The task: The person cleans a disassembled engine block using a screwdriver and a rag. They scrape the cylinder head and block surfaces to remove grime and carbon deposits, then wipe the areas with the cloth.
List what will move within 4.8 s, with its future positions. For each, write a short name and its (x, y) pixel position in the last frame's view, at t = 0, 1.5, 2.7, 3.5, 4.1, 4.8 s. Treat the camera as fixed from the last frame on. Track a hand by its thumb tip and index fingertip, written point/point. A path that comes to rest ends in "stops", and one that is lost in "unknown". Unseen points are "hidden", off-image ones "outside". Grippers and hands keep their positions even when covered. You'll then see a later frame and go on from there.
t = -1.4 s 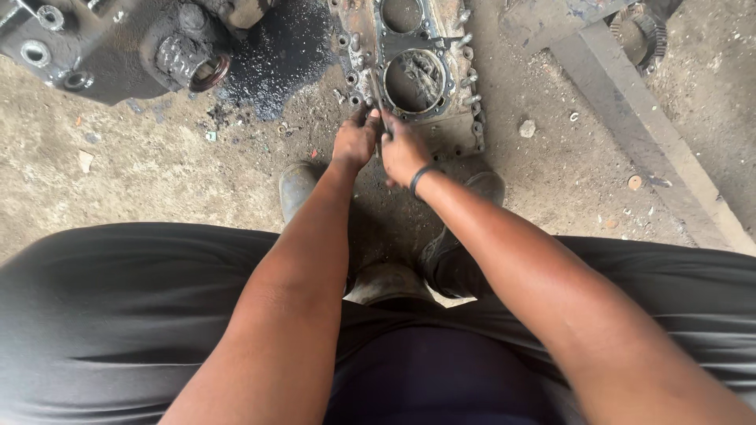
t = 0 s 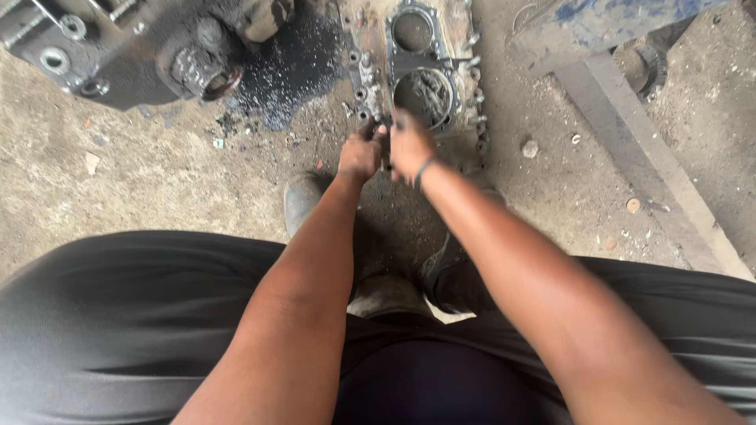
green-handled screwdriver: (387, 118) (398, 142) (394, 131) (395, 124) (404, 135) (391, 108)
right hand: (393, 132)/(393, 113) (403, 165)/(400, 143) (403, 157)/(401, 128) (406, 165)/(404, 133) (425, 165)/(418, 143) (396, 134)/(396, 112)

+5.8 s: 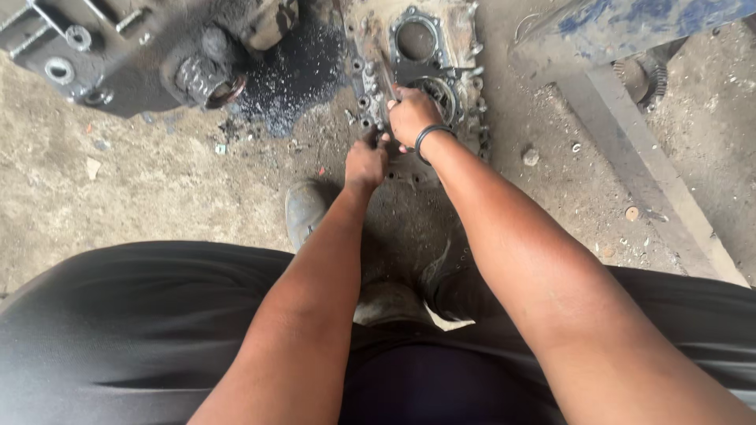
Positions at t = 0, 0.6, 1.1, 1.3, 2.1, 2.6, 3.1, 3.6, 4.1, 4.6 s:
green-handled screwdriver: (392, 85) (399, 116) (398, 121) (397, 92) (459, 126) (510, 163) (475, 148) (487, 144) stops
left hand: (385, 137)/(374, 128) (387, 141)/(372, 138) (387, 143)/(376, 137) (390, 143)/(377, 134) (379, 135)/(368, 141) (388, 135)/(361, 120) (391, 160)/(355, 126) (393, 164)/(364, 139) stops
right hand: (392, 108)/(394, 93) (399, 124)/(402, 121) (398, 131)/(402, 113) (396, 112)/(400, 95) (458, 150)/(468, 138) (517, 158)/(549, 171) (486, 157)/(509, 154) (503, 150)/(533, 148) (502, 145)/(538, 146) (507, 144)/(542, 142)

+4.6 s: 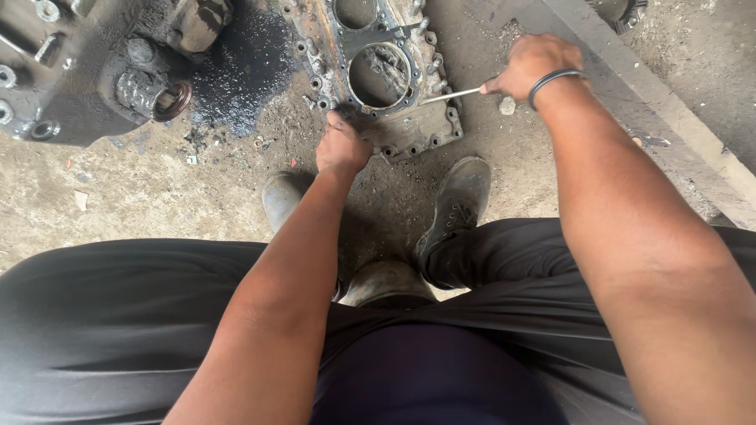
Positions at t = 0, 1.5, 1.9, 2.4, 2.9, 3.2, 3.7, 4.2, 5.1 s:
green-handled screwdriver: (467, 92) (454, 93) (447, 102) (450, 106) (472, 114) (421, 123) (426, 120) (461, 106) (417, 120)
left hand: (368, 142)/(336, 122) (370, 145)/(334, 119) (365, 146)/(329, 112) (357, 144)/(330, 109) (355, 143)/(336, 106) (360, 143)/(333, 111) (356, 145)/(331, 107) (356, 145)/(330, 103) (364, 142)/(330, 100)
right hand: (483, 92)/(522, 82) (455, 97)/(497, 89) (453, 105)/(493, 103) (456, 112)/(497, 109) (473, 118)/(517, 107) (437, 127)/(471, 111) (440, 126)/(478, 115) (472, 109)/(509, 99) (430, 125)/(464, 113)

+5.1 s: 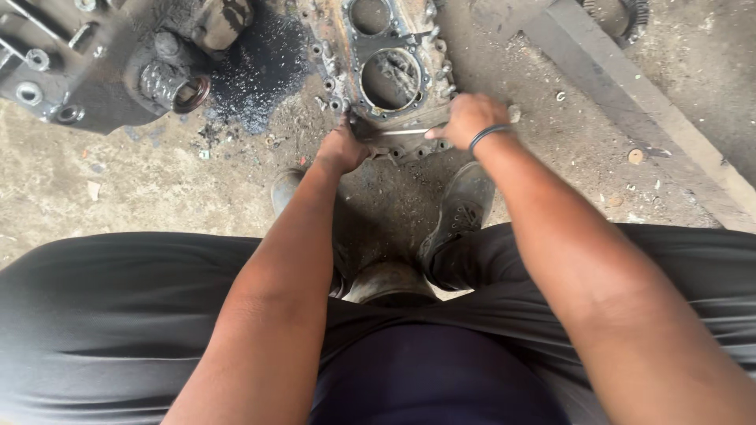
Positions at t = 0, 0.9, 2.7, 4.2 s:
green-handled screwdriver: (417, 131) (441, 113) (346, 37) (283, 17)
metal cover plate with two round bores: (383, 48) (385, 47) outside outside
left hand: (366, 151)/(336, 110) (362, 131)/(351, 127) unknown
right hand: (429, 136)/(462, 127) (456, 118)/(492, 125) (367, 82)/(388, 81) (316, 18)/(332, 10)

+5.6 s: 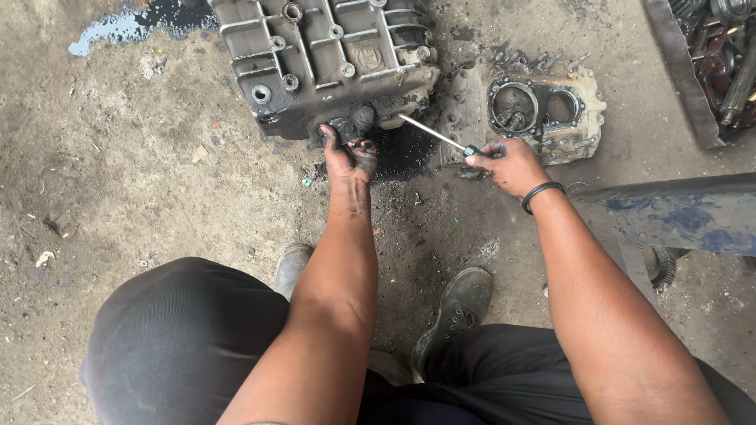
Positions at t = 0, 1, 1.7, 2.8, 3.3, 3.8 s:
green-handled screwdriver: (446, 139) (455, 146) (435, 155) (481, 148) (475, 149) (458, 149)
left hand: (320, 124)/(341, 120) (321, 153)/(339, 150) (323, 174)/(348, 170) (338, 177)/(350, 187) (373, 124)/(362, 117) (349, 104)/(337, 73)
right hand: (468, 163)/(481, 163) (480, 164)/(488, 168) (468, 167)/(472, 171) (505, 155)/(517, 145) (493, 153)/(512, 145) (470, 158)/(488, 146)

